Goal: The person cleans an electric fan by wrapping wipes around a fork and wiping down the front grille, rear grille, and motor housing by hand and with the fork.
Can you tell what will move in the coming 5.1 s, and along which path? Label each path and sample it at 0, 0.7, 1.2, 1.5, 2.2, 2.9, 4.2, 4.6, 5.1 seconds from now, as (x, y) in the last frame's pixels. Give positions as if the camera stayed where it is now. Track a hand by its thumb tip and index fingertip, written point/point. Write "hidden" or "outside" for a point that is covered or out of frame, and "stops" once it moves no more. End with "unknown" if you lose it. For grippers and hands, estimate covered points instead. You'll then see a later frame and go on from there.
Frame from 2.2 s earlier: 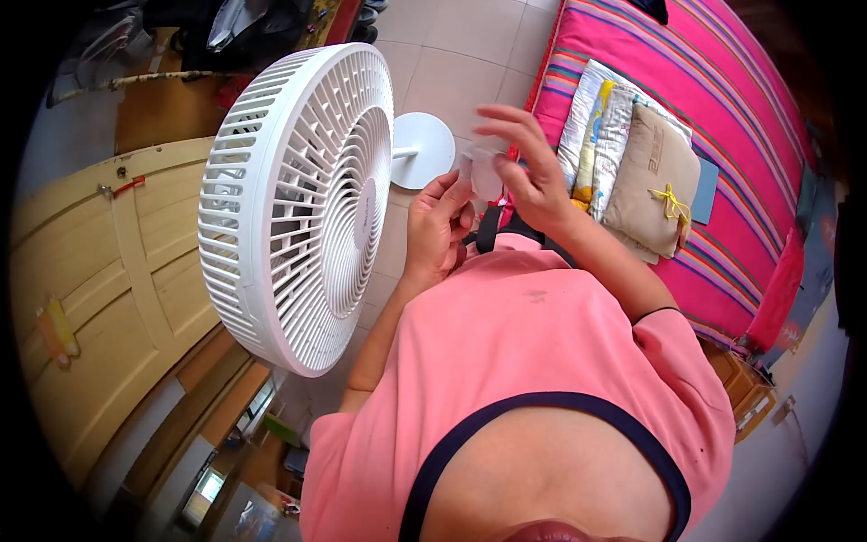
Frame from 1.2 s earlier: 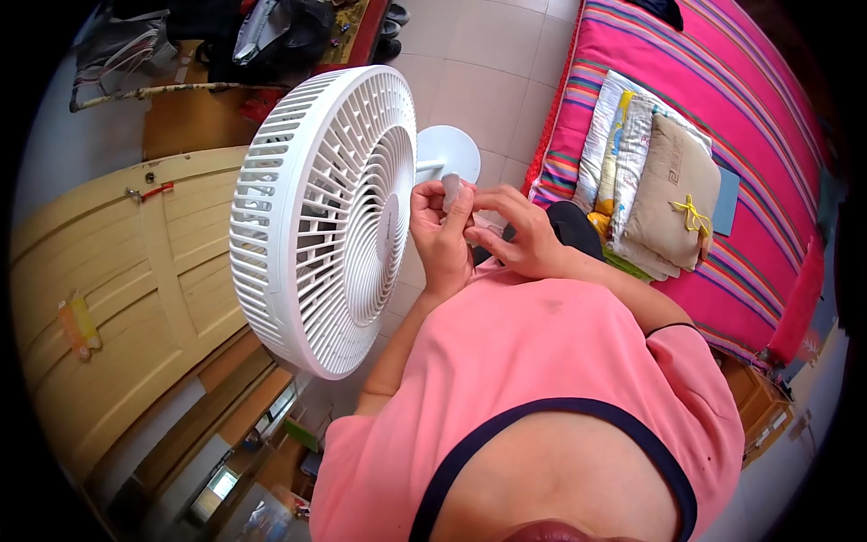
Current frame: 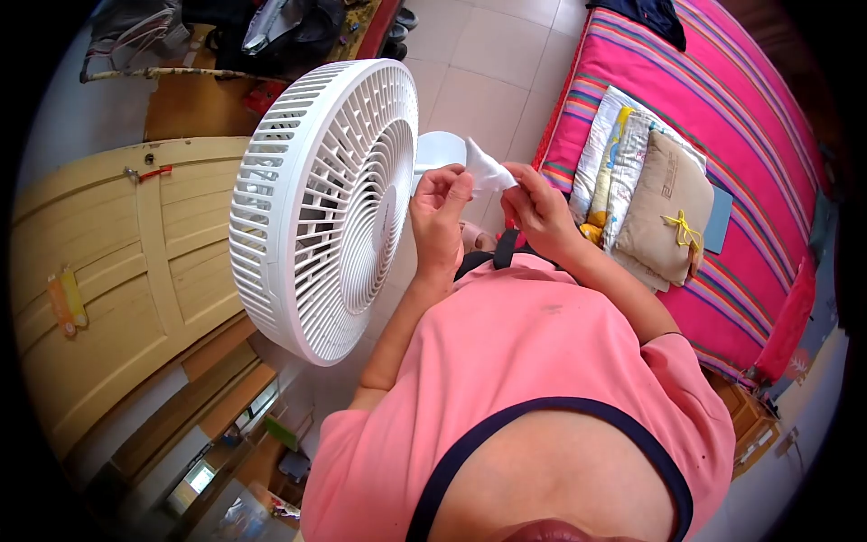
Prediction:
white wipe: (485, 171) (490, 191) (476, 179) (488, 201) (442, 182) (479, 231) (365, 196) (343, 201) (370, 185)
metal fork: hidden (520, 243) (519, 231) (519, 223) (523, 238) (528, 254) (465, 206) (445, 206) (469, 199)
left hand: (463, 176)/(460, 179) (464, 166)/(470, 173) (461, 180)/(452, 183) (473, 198)/(465, 189) (457, 190)/(454, 196) (488, 242)/(485, 229) (333, 316)/(225, 266) (315, 311)/(242, 261) (317, 310)/(241, 262)
right hand: (510, 190)/(499, 169) (511, 211)/(492, 214) (496, 196)/(492, 182) (503, 204)/(493, 214) (489, 208)/(462, 181) (494, 227)/(477, 238) (408, 213)/(402, 189) (389, 217)/(386, 203) (421, 199)/(408, 180)

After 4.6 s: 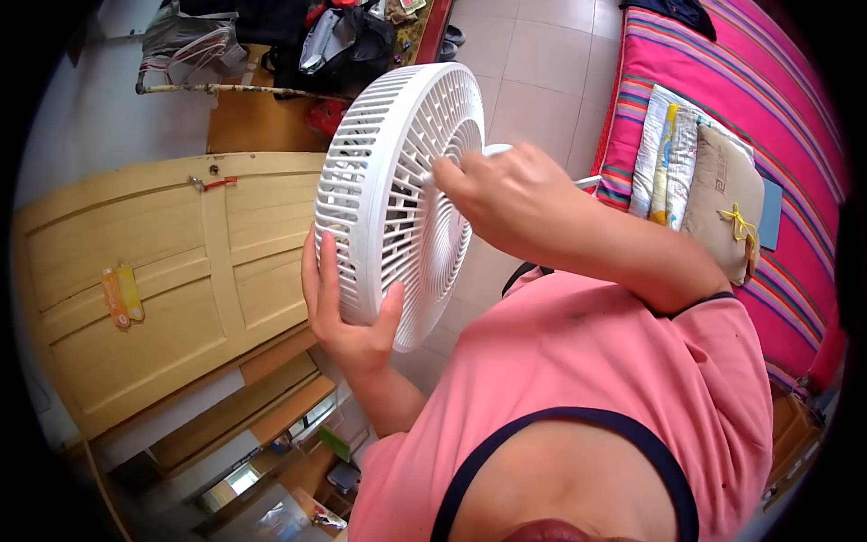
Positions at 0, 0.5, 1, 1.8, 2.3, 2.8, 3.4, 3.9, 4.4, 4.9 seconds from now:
white wipe: (428, 178) (451, 166) (437, 155) (446, 191) (446, 189) (446, 201) (422, 202) (460, 203) (430, 226) (424, 222)
metal fork: (522, 182) (542, 177) (514, 159) (538, 200) hidden hidden hidden hidden hidden hidden
right hand: (472, 192)/(468, 179) (499, 178)/(486, 162) (467, 171)/(463, 163) (508, 209)/(492, 187) (498, 212)/(479, 176) (503, 231)/(483, 191) (468, 220)/(448, 193) (528, 211)/(484, 188) (493, 234)/(449, 215) (472, 234)/(460, 223)

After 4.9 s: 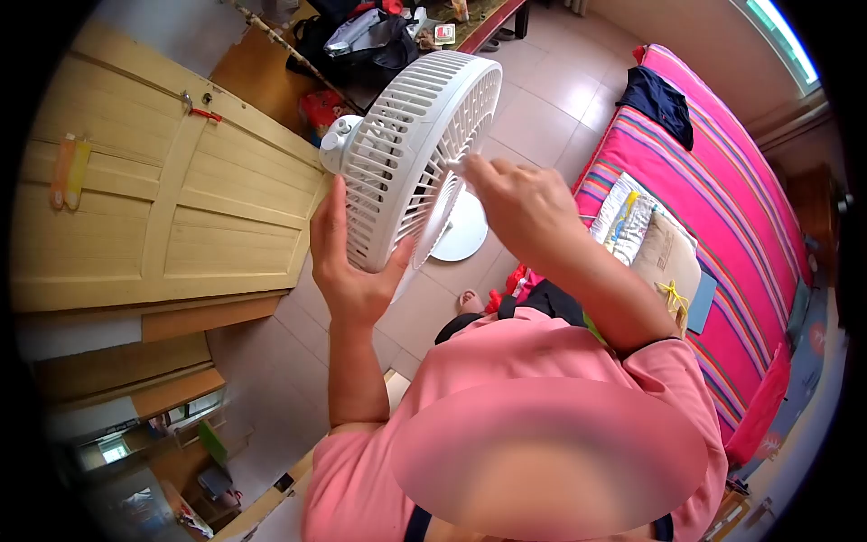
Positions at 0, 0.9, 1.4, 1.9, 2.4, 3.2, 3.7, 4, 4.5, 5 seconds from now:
white wipe: (454, 165) (441, 176) (448, 191) (455, 192) (452, 210) (475, 205) (453, 238) (447, 239) (444, 229) (443, 237)
left hand: (406, 237)/(342, 176) (401, 232)/(338, 172) (406, 231)/(343, 169) (409, 231)/(347, 170) (410, 232)/(344, 171) (417, 231)/(341, 168) (407, 258)/(317, 209) (413, 258)/(325, 207) (406, 253)/(328, 198) (411, 249)/(323, 201)
right hand: (492, 188)/(486, 175) (479, 203)/(469, 185) (492, 219)/(482, 196) (499, 219)/(482, 196) (495, 235)/(478, 207) (501, 225)/(502, 214) (464, 242)/(458, 257) (459, 242)/(454, 263) (455, 226)/(442, 245) (473, 252)/(461, 230)

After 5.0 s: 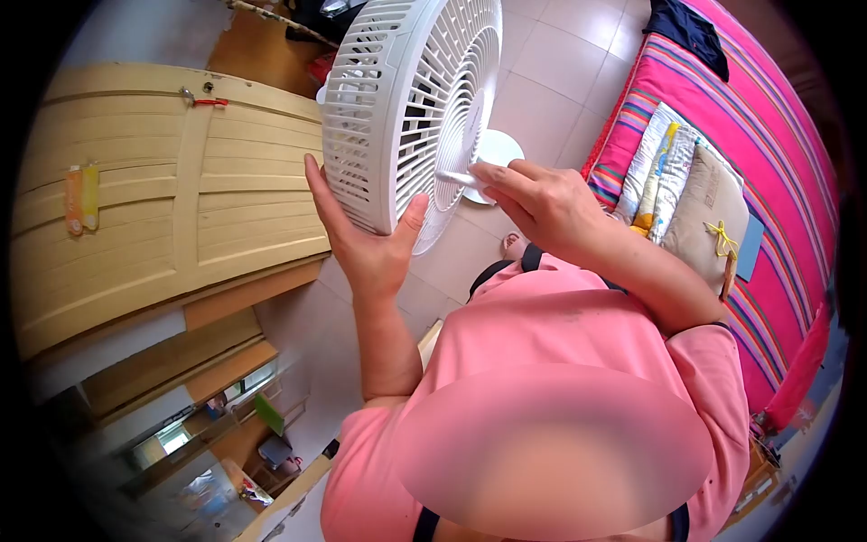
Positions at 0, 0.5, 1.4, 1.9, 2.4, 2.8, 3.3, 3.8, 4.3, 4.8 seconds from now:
white pedestal fan: (412, 111) (417, 111) (411, 134) (412, 130) (405, 134) (410, 132) (411, 125) stops
white wipe: (459, 178) (462, 186) (467, 201) (439, 200) (481, 200) (458, 220) (449, 210) (459, 209) (468, 211) (453, 217)
metal fork: (524, 187) (524, 182) (513, 212) (506, 228) (508, 235) (510, 241) (512, 248) (519, 235) (527, 241) (510, 257)
left hand: (424, 196)/(317, 159) (428, 197)/(331, 158) (432, 228)/(321, 196) (423, 226)/(333, 186) (426, 221)/(332, 182) (427, 223)/(331, 183) (426, 223)/(327, 185) (433, 223)/(336, 185) (432, 221)/(337, 179) (422, 224)/(326, 177)
right hand: (497, 192)/(479, 168) (472, 189)/(459, 166) (486, 210)/(495, 215) (436, 187)/(434, 218) (498, 205)/(494, 206) (476, 227)/(473, 235) (464, 211)/(465, 232) (468, 205)/(464, 224) (489, 214)/(477, 233) (470, 217)/(462, 233)

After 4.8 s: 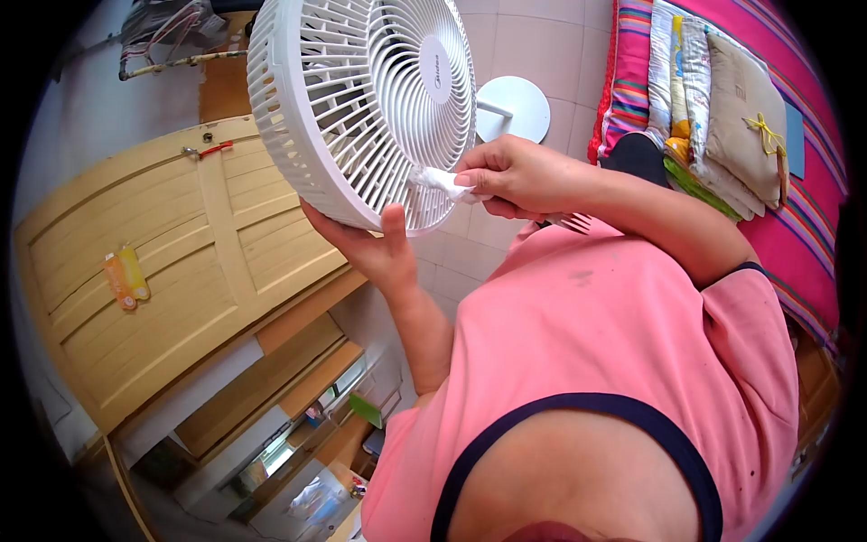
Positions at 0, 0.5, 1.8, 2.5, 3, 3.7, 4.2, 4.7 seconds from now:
white pedestal fan: (368, 103) (366, 100) (370, 116) (377, 126) stops
white wipe: (444, 183) (423, 183) (450, 198) (484, 195) (520, 188) (516, 171) (534, 170) (529, 171)
metal fork: (522, 209) (505, 193) (526, 216) (540, 185) hidden hidden (573, 178) (582, 142)
left hand: (400, 205)/(304, 188) (405, 198)/(311, 187) (426, 211)/(326, 204) (474, 207)/(452, 191) (484, 191)/(489, 179) (503, 162)/(497, 158) (498, 160)/(508, 158) (496, 166)/(506, 165)
right hand: (460, 178)/(462, 197) (418, 172)/(429, 195) (457, 196)/(462, 208) (509, 203)/(505, 181) (558, 181)/(535, 166) (543, 182)/(529, 172) (583, 187)/(556, 156) (579, 165)/(578, 157)

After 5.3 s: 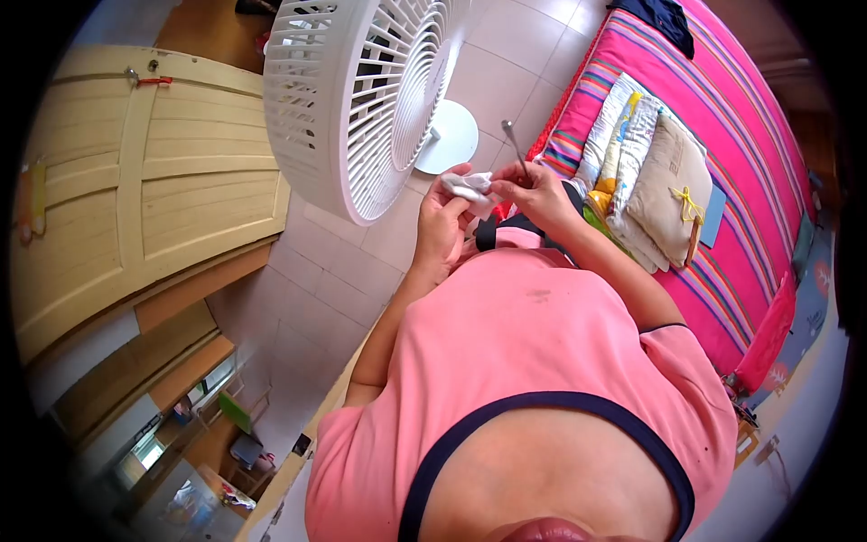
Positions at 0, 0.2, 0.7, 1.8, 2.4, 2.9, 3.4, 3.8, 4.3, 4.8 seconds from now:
white wipe: (471, 190) (485, 184) (496, 169) (473, 182) (477, 193) (474, 199) (476, 188) (471, 188) (471, 180) (469, 179)
metal fork: (522, 160) (531, 149) (554, 127) (512, 180) (521, 185) (520, 186) (519, 186) hidden hidden hidden
left hand: (471, 195)/(469, 167) (469, 186)/(471, 159) (466, 173)/(477, 169) (445, 163)/(456, 166) (456, 167)/(460, 183) (453, 164)/(466, 172) (452, 172)/(461, 167) (451, 178)/(459, 154) (463, 184)/(474, 184) (457, 181)/(462, 175)
right hand: (492, 189)/(494, 181) (507, 168)/(507, 168) (538, 130)/(528, 145) (504, 175)/(516, 184) (490, 186)/(520, 191) (494, 195)/(503, 199) (495, 188)/(495, 179) (495, 189)/(481, 158) (493, 185)/(491, 186) (483, 189)/(481, 192)

